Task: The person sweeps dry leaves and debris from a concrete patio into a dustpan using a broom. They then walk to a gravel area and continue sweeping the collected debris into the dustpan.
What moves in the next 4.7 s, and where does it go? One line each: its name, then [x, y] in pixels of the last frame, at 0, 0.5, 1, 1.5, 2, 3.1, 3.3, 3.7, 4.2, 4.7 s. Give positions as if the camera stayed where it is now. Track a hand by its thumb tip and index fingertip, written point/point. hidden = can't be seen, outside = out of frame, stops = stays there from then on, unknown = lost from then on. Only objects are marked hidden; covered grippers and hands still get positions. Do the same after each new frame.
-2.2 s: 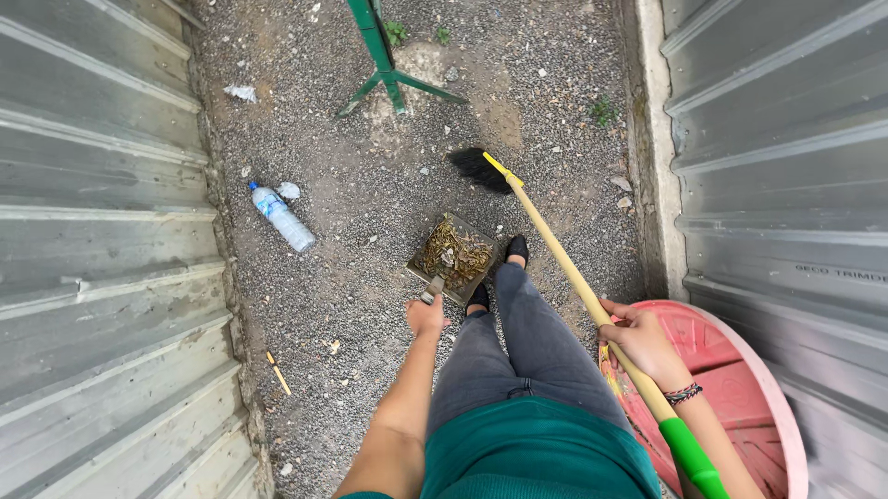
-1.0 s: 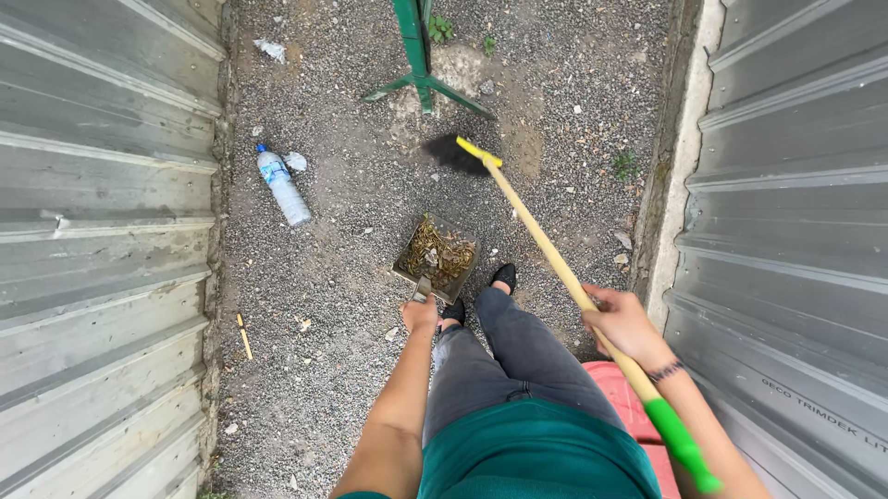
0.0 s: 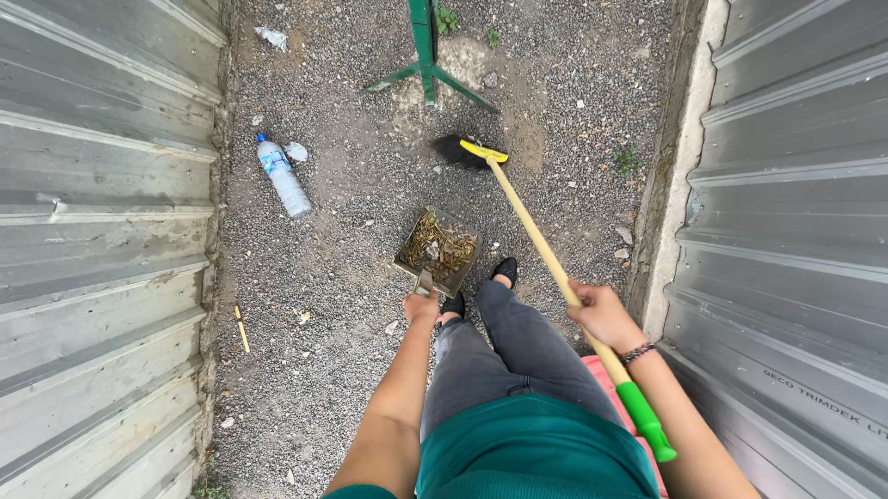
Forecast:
broom with wooden handle and black bristles: [551, 261] [552, 314] [512, 320] [534, 325] [547, 324] [509, 231] [487, 216] [456, 202] [453, 210] [440, 245]
metal dustpan with long handle: [437, 254] [432, 257] [429, 262] [431, 261] [427, 265] [367, 275] [363, 270] [339, 259] [325, 252] [326, 254]
left hand: [437, 282]/[412, 299] [433, 292]/[407, 311] [431, 297]/[414, 317] [434, 305]/[425, 319] [413, 307]/[413, 329] [363, 321]/[379, 336] [355, 310]/[373, 324] [336, 298]/[353, 314] [326, 290]/[340, 305] [328, 292]/[341, 307]
right hand: [570, 314]/[568, 285] [573, 367]/[572, 333] [527, 378]/[528, 344] [555, 400]/[558, 355] [578, 390]/[574, 353] [558, 273]/[543, 240] [531, 261]/[520, 228] [474, 238]/[474, 212] [492, 245]/[488, 220] [464, 282]/[459, 255]

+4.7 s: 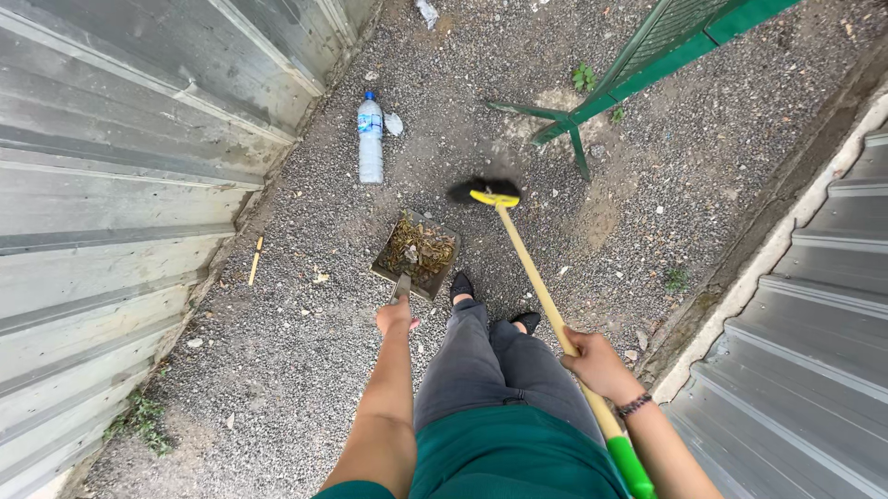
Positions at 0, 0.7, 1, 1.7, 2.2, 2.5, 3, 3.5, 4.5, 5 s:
broom with wooden handle and black bristles: [552, 313] [552, 279] [541, 225] [515, 204] [525, 224] [501, 194] [535, 251] [511, 260] [571, 316] [627, 380]
metal dustpan with long handle: [416, 256] [416, 261] [412, 257] [409, 244] [405, 251] [404, 255] [402, 259] [402, 261] [421, 269] [469, 269]
crumpled clear plastic scrap: [394, 123] [394, 123] [394, 123] [388, 132] [378, 147] [382, 157] [387, 186] [391, 217] [437, 242] [489, 247]
left hand: [404, 294]/[406, 311] [399, 298]/[405, 318] [401, 297]/[413, 317] [405, 290]/[417, 305] [402, 297]/[413, 311] [405, 301]/[416, 316] [402, 303]/[413, 319] [402, 305]/[412, 322] [409, 309]/[412, 328] [445, 294]/[436, 319]
right hand: [565, 359]/[565, 330] [582, 337]/[576, 300] [562, 266]/[557, 233] [551, 248]/[535, 216] [584, 268]/[564, 236] [523, 238]/[515, 207] [577, 290]/[557, 258] [542, 307]/[528, 275] [602, 376]/[592, 332] [635, 435]/[627, 404]

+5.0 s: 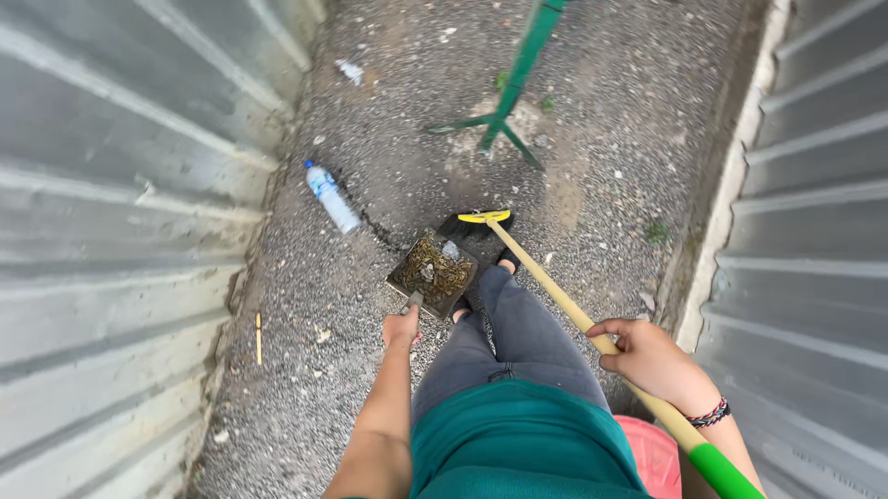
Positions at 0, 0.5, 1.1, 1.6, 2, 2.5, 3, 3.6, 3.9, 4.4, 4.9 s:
broom with wooden handle and black bristles: [580, 316] [664, 346] [767, 258] [760, 226] [717, 261] [711, 271] [688, 278] [720, 260] [693, 263] [711, 253] [712, 274]
metal dustpan with long handle: [433, 273] [487, 259] [588, 203] [618, 176] stops
crumpled clear plastic scrap: [451, 249] [505, 243] [596, 200] [627, 176] [625, 185] [624, 182] [627, 184] [628, 182] [627, 182] [628, 184] [610, 188]
left hand: [418, 302]/[417, 329] [468, 277]/[455, 304] [554, 226]/[541, 246] [594, 194]/[576, 214] [596, 193]/[577, 205] [602, 196]/[581, 206] [602, 197]/[579, 208] stops
right hand: [601, 364]/[589, 339] [671, 383]/[662, 362] [766, 301]/[763, 290] [747, 267]/[755, 253] [700, 294]/[700, 292] [703, 322]/[704, 310] [668, 302]/[671, 297] [697, 295]/[702, 289] [677, 291]/[684, 287] [693, 289]/[701, 280] [707, 307]/[705, 295]

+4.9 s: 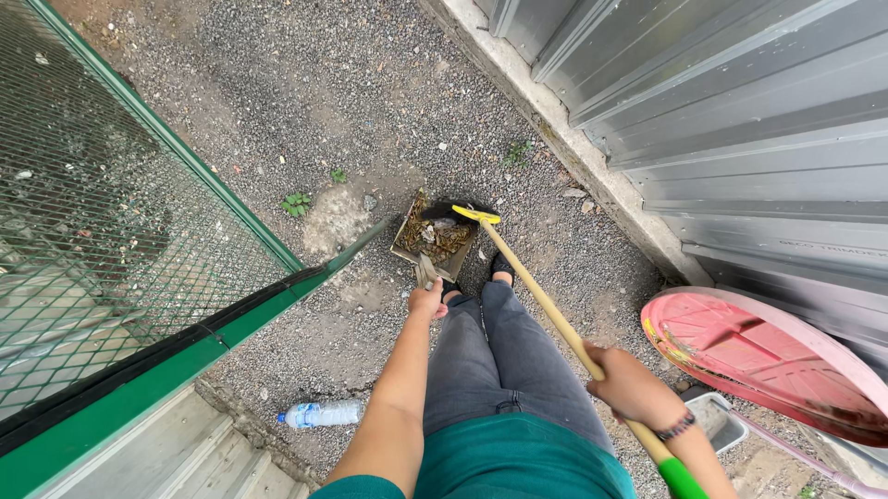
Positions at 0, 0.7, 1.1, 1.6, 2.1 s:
broom with wooden handle and black bristles: [565, 327] [548, 283] [495, 268] [473, 270] [510, 263]
metal dustpan with long handle: [433, 237] [418, 250] [406, 263] [405, 259] [404, 256]
crumpled clear plastic scrap: [444, 223] [427, 214] [411, 231] [411, 228] [412, 223]
left hand: [442, 275]/[442, 299] [415, 305]/[422, 326] [412, 318]/[423, 340] [402, 300]/[411, 320] [412, 285]/[422, 308]
right hand: [588, 387]/[579, 345] [583, 355]/[577, 313] [523, 321]/[516, 283] [512, 314]/[495, 285] [540, 320]/[533, 281]

